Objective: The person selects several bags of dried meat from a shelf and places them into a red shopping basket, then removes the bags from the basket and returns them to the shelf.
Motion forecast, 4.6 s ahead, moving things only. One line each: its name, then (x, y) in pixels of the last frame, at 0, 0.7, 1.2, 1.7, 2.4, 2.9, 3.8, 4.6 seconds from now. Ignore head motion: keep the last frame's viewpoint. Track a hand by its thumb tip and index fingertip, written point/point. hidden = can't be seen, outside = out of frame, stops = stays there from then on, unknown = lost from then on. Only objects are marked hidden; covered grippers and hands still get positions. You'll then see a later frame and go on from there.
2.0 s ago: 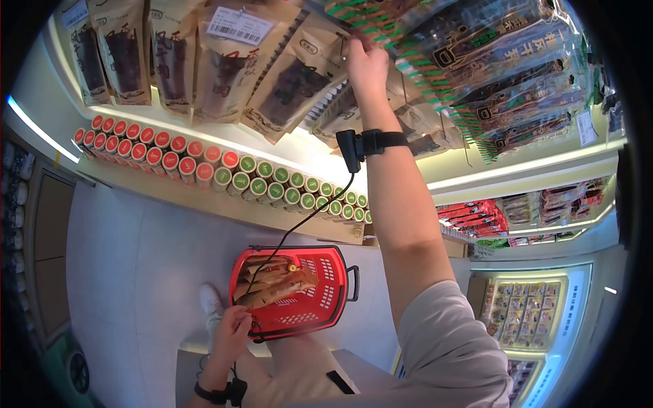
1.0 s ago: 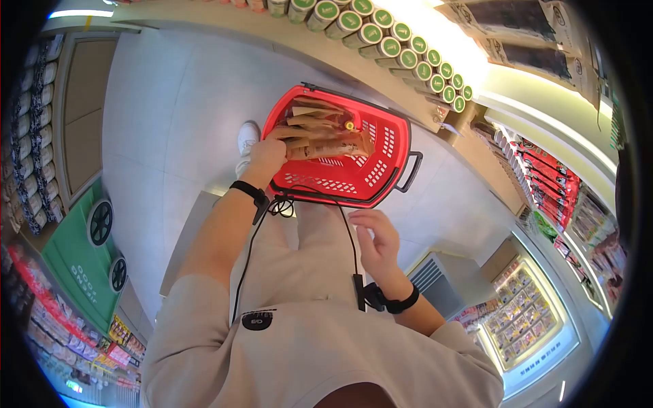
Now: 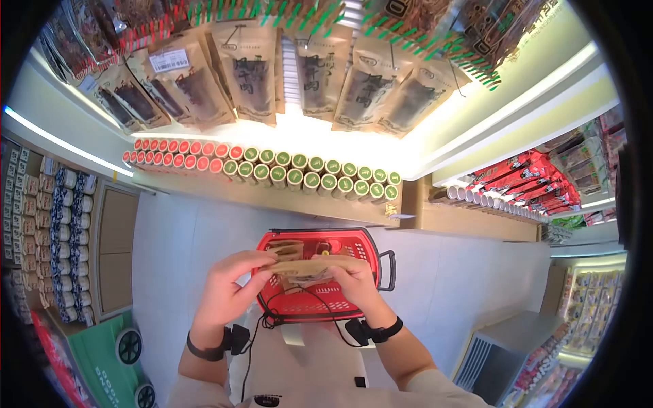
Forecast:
kraft paper bag of dried meat: (301, 271) (310, 118) (314, 102) (310, 84) stops
kraft paper bag of dried meat: hidden hidden hidden hidden (277, 268) (307, 273) (372, 145) (360, 98)
left hand: (263, 270)/(266, 262) (248, 302)/(252, 297) (229, 288)/(232, 284) (253, 282)/(254, 286) (264, 275)/(263, 270) (286, 264)/(288, 262) (301, 310)/(302, 299) (270, 291)/(271, 285)
right hand: (329, 266)/(320, 259) (331, 86)/(323, 91) (337, 66)/(333, 68) (334, 74)/(336, 77) (317, 305)/(316, 304) (313, 276)/(308, 267) (411, 111)/(399, 111) (399, 68)/(388, 66)

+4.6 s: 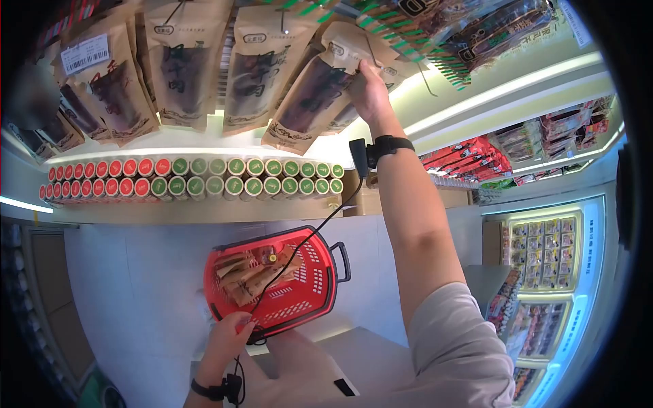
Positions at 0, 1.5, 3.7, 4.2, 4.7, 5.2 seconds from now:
kraft paper bag of dried meat: hidden (258, 273) hidden hidden hidden (374, 108)
kraft paper bag of dried meat: hidden hidden (251, 265) (247, 265) (266, 282) (262, 293)
left hand: (251, 325)/(247, 317) (245, 284)/(243, 281) (253, 304)/(242, 300) (230, 275)/(224, 269) (250, 293)/(248, 293) (223, 299)/(228, 302)
right hand: (365, 61)/(350, 57) (288, 294)/(293, 280) (422, 166)/(412, 159) (343, 302)/(337, 305) (285, 297)/(293, 275) (280, 287)/(271, 274)

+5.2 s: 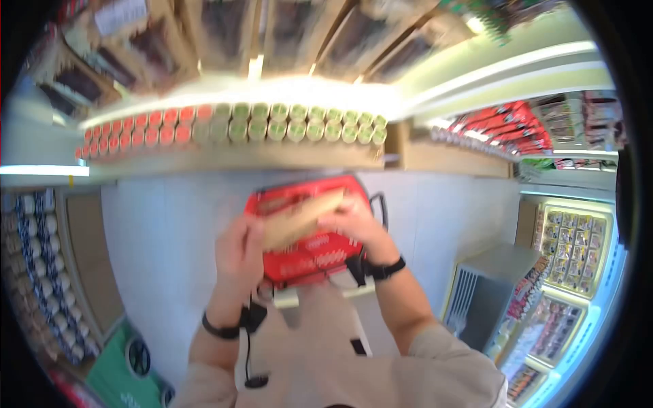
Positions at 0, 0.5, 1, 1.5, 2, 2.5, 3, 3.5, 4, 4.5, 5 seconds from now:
kraft paper bag of dried meat: (299, 221) (442, 108) (433, 78) (424, 61) (431, 57) (444, 50) (466, 39) stops
kraft paper bag of dried meat: (273, 202) (273, 202) (273, 202) (273, 202) (277, 203) (283, 215) (356, 127) (381, 71) (376, 64) hidden hidden
left hand: (259, 225)/(264, 230) (290, 243)/(282, 220) (310, 249)/(302, 233) (281, 210)/(274, 199) (269, 207)/(267, 207) (275, 217)/(274, 221) (211, 231)/(216, 231) (239, 270)/(242, 272) (250, 261)/(252, 263) unknown
right hand: (318, 220)/(310, 207) (491, 97)/(478, 88) (470, 61)/(459, 57) (461, 45)/(452, 42) (394, 186)/(387, 186) (315, 216)/(309, 197) (410, 106)/(400, 98) (425, 42)/(418, 45) (418, 35)/(411, 34) unknown

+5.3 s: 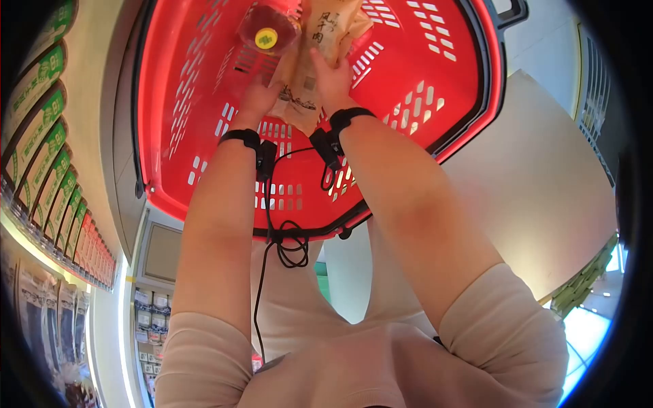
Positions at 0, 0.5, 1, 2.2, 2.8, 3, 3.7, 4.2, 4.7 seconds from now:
kraft paper bag of dried meat: (314, 61) (318, 60) (332, 66) hidden outside outside (164, 394) (158, 396) (119, 390)
kraft paper bag of dried meat: (324, 40) (291, 59) hidden hidden outside outside outside outside hidden
left hand: (282, 83)/(266, 75) (288, 78)/(269, 72) (292, 69)/(290, 80) unknown
right hand: (313, 52)/(340, 53) (319, 42)/(325, 44) (329, 68)/(345, 84) unknown

